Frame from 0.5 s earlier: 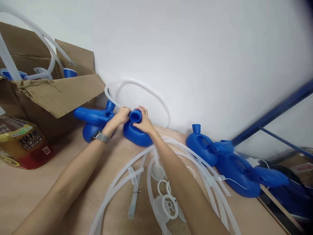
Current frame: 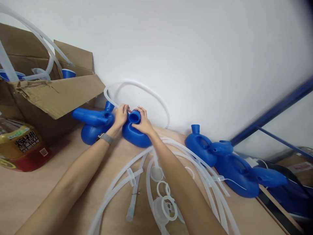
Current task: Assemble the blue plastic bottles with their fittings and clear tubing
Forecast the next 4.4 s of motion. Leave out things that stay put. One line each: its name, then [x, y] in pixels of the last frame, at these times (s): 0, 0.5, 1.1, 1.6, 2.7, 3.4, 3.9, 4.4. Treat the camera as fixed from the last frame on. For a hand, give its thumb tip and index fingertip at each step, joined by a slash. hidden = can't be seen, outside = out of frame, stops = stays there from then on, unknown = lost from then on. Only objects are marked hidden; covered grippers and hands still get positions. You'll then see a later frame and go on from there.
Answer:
clear tube with cap: [137, 84] [137, 85] [204, 65] [188, 91] [175, 92] stops
left hand: [127, 104]/[129, 109] [122, 96]/[125, 101] [162, 116]/[159, 114] [161, 130]/[157, 127] [128, 109]/[118, 114] [123, 105]/[119, 111] [168, 196]/[164, 200] [141, 137]/[141, 139]

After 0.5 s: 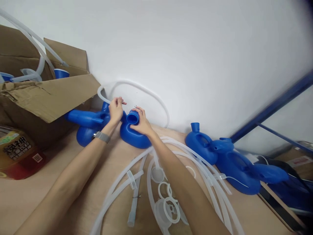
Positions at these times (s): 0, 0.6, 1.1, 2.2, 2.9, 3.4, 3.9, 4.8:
blue plastic bottle with funnel top: [135, 135] [137, 138] [138, 141] [134, 136] [135, 135] [135, 135] [138, 140] [135, 130]
clear tube with cap: [134, 84] [205, 61] [188, 89] [173, 91] [173, 91] [172, 90] [173, 90] [178, 92]
left hand: [120, 96]/[123, 102] [162, 116]/[158, 115] [160, 131]/[157, 128] [126, 109]/[116, 115] [121, 106]/[117, 112] [170, 200]/[167, 204] [140, 138]/[140, 140] [134, 126]/[132, 117]

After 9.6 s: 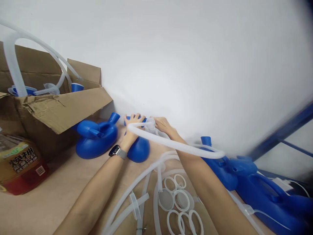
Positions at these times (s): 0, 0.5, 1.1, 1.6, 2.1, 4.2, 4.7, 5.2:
blue plastic bottle with funnel top: [138, 148] [138, 148] [138, 148] [138, 149] [138, 148] [128, 136] stops
clear tube with cap: [176, 145] [176, 151] [178, 166] [175, 146] [178, 166] hidden hidden outside
coiled bunch of clear tubing: [163, 201] [163, 201] [163, 201] [163, 201] [163, 201] [163, 201] [163, 201] [150, 223]
left hand: [143, 124]/[145, 120] [142, 124]/[144, 119] [143, 123]/[145, 121] [142, 123]/[144, 120] [143, 123]/[146, 120] [147, 217]/[139, 170] [130, 220]/[126, 186] unknown
right hand: [152, 123]/[149, 124] [152, 122]/[149, 120] [154, 123]/[148, 119] [151, 123]/[148, 118] [156, 122]/[149, 118] [222, 139]/[217, 156] [250, 222]/[234, 201] outside/[261, 227]

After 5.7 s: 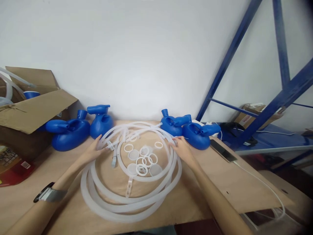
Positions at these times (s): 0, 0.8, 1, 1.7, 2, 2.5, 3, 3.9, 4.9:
blue plastic bottle: [171, 126] [170, 126] [170, 125] [171, 127] [171, 120] [166, 135] [165, 128] [148, 137] [147, 136]
blue funnel fitting with hook: [182, 120] [182, 120] [181, 120] [179, 117] [181, 112] [182, 126] [179, 117] [158, 119] [157, 119]
right hand: [169, 141]/[170, 136] [176, 124]/[178, 115] [177, 123]/[176, 116] [174, 122]/[173, 113] [175, 115]/[178, 106] [175, 131]/[178, 116] [178, 125]/[180, 113] [157, 127]/[159, 115] [157, 123]/[159, 116]

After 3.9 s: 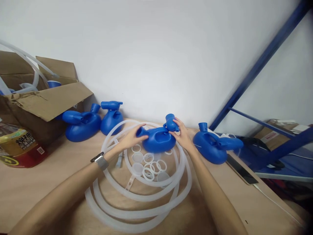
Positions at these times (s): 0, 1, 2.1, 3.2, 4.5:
blue plastic bottle: [158, 140] [157, 138] [153, 138] [151, 137] [151, 139]
blue funnel fitting with hook: [171, 123] [170, 123] [166, 146] [164, 147] [163, 147]
white plastic ring: [136, 148] [136, 148] [137, 148] hidden [135, 132]
left hand: [147, 136]/[146, 124] [146, 132]/[146, 121] [134, 152]/[140, 148] unknown
right hand: [170, 131]/[172, 119] [170, 127]/[173, 120] [163, 128]/[161, 136] [162, 130]/[159, 137] [162, 129]/[159, 135]

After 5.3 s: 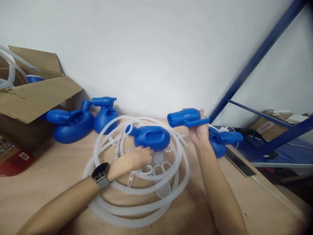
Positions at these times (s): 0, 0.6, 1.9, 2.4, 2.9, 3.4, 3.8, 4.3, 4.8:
blue funnel fitting with hook: [186, 118] [165, 128] [144, 163] [151, 139] [152, 137] stops
white plastic ring: [146, 169] [143, 133] [139, 127] [133, 126] [136, 134] stops
left hand: [147, 160]/[147, 165] [148, 127]/[150, 123] [141, 125]/[143, 126] [142, 121]/[138, 122] [143, 118]/[153, 119] [142, 117]/[153, 115] [143, 117]/[152, 118] [141, 116]/[148, 118] [143, 119]/[149, 119]
right hand: [202, 105]/[193, 110] [184, 117]/[180, 118] [147, 136]/[144, 133] [152, 151]/[146, 132] [152, 143]/[145, 129] [150, 145]/[141, 135] [152, 146]/[142, 141] [154, 143]/[143, 140] [153, 146]/[145, 139]

